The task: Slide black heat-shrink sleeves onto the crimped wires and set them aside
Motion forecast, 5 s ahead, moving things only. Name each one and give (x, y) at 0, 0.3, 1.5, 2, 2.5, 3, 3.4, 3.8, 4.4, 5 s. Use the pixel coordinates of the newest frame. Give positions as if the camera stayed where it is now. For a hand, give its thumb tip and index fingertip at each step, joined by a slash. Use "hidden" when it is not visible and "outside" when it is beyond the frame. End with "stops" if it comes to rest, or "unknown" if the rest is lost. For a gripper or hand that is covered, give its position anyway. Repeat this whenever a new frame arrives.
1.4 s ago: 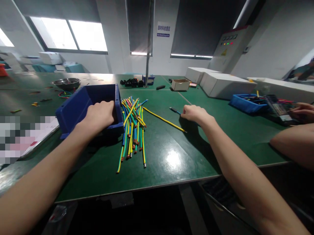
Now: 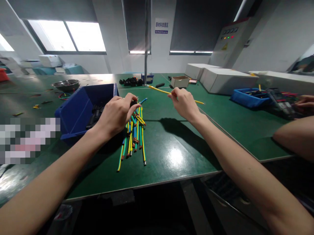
yellow-green crimped wire: (175, 95) (171, 92) (171, 98) (171, 97) (170, 99) (171, 102) (172, 106) (172, 107) (174, 107) (172, 110)
black heat-shrink sleeve: (133, 103) (132, 98) (141, 106) (143, 103) (144, 104) (146, 106) (147, 107) (148, 107) (150, 108) (148, 112)
left hand: (140, 107)/(137, 102) (135, 101)/(134, 98) (146, 113)/(143, 106) (142, 109)/(141, 104) (142, 109)/(142, 104) (143, 111)/(143, 105) (143, 112)/(143, 106) (144, 113)/(143, 107) (145, 111)/(141, 110) (140, 112)/(140, 114)
right hand: (170, 96)/(171, 97) (167, 95)/(169, 98) (164, 103)/(163, 103) (165, 101)/(165, 102) (165, 103)/(165, 103) (161, 106)/(160, 105) (156, 110)/(153, 106) (156, 111)/(153, 107) (157, 111)/(155, 107) (153, 114)/(156, 111)

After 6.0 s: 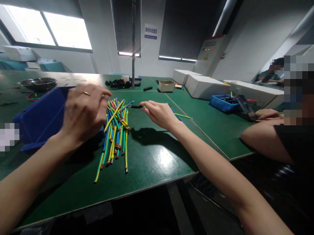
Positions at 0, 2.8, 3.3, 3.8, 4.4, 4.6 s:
yellow-green crimped wire: (162, 111) (168, 126) stops
black heat-shrink sleeve: (139, 106) (164, 106) (164, 106) (164, 106) hidden hidden
yellow-green crimped wire: hidden (122, 117) (137, 102) (148, 97) (150, 97) (153, 102)
left hand: (107, 100)/(109, 97) (94, 120)/(94, 120) (88, 117)/(92, 116) stops
right hand: (142, 109)/(140, 106) (137, 127)/(130, 127) (147, 101)/(144, 94) (174, 83)/(173, 83) (154, 93)/(152, 93) (141, 112)/(136, 108)

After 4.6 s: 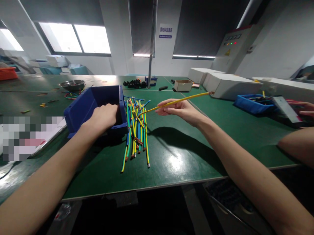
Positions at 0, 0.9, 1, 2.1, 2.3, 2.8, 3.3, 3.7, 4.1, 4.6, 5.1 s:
yellow-green crimped wire: (176, 101) (190, 80) (198, 69) (187, 111) (185, 112) (189, 109) (187, 109) (186, 112) (182, 117) (186, 110) (188, 119)
black heat-shrink sleeve: hidden hidden hidden (153, 116) (150, 117) (152, 118) (150, 117) (152, 118) (152, 120) (157, 114) (163, 121)
left hand: (114, 114)/(115, 113) (115, 95)/(114, 89) (115, 91)/(113, 83) (152, 120)/(157, 114) (151, 120)/(156, 116) (154, 121)/(157, 117) (154, 120)/(155, 115) (155, 122)/(158, 119) (155, 121)/(159, 119) (153, 113)/(150, 125) (160, 120)/(156, 128)
right hand: (163, 111)/(158, 106) (183, 89)/(184, 77) (189, 84)/(188, 78) (175, 115)/(186, 113) (177, 111)/(183, 113) (179, 106)/(190, 111) (179, 107)/(189, 112) (175, 112)/(188, 117) (172, 118)/(188, 122) (176, 109)/(190, 116) (162, 126)/(163, 121)

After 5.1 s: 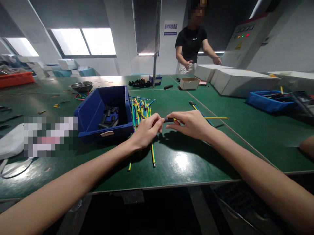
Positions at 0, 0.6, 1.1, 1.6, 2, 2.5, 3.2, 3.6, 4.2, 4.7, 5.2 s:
yellow-green crimped wire: (195, 108) (195, 108) (195, 108) (195, 108) (195, 108) (195, 108) (195, 108) (195, 108) (195, 108) (201, 123) (201, 121)
yellow-green crimped wire: (194, 119) (194, 120) (192, 118) (193, 119) (193, 118) (209, 113) (210, 108) (210, 109) (203, 115) (200, 119) (199, 117)
black heat-shrink sleeve: (168, 120) (166, 119) (165, 118) (165, 119) (165, 118) (177, 103) (193, 94) (192, 95) (191, 97) (191, 100) (191, 95)
left hand: (165, 120)/(161, 128) (161, 117)/(160, 124) (159, 116)/(159, 123) (160, 117)/(160, 124) (160, 116)/(159, 123) (143, 99)/(145, 88) (127, 119)/(124, 120) (124, 119)/(123, 117) (120, 113)/(122, 113) stops
right hand: (167, 126)/(168, 120) (170, 123)/(167, 116) (171, 123)/(168, 119) (170, 122)/(168, 119) (171, 121)/(170, 118) (182, 107)/(182, 107) (204, 106)/(199, 96) (201, 101)/(196, 99) (196, 108)/(190, 103) (194, 111)/(189, 104) (193, 108)/(190, 99)

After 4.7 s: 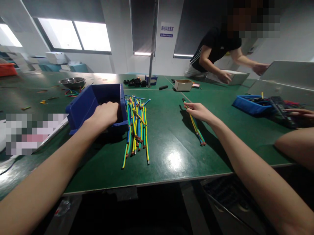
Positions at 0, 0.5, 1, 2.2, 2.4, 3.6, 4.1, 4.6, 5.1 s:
yellow-green crimped wire: (139, 114) (139, 114) (139, 114) hidden hidden (140, 116) (146, 110) (154, 110) (156, 111)
right hand: (187, 111)/(182, 105) (187, 108)/(183, 100) (184, 106)/(182, 103) (187, 115)/(190, 114) (189, 115)/(191, 113) (141, 117)/(150, 119) (157, 114)/(152, 113) (163, 112)/(161, 112) (163, 114)/(160, 114)

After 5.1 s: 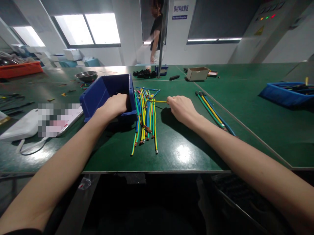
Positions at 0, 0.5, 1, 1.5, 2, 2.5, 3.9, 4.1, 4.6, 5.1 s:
yellow-green crimped wire: (166, 102) (172, 90) (173, 94) (176, 92) (182, 85) (185, 91) (190, 93) (192, 94) (189, 95) (187, 95)
right hand: (173, 104)/(170, 105) (183, 89)/(177, 91) (180, 93)/(173, 94) (183, 94)/(174, 93) (184, 85)/(182, 85) (181, 92)/(176, 92) (176, 96)/(180, 98) (174, 97)/(183, 101) (174, 95)/(176, 97) (177, 97)/(173, 97)

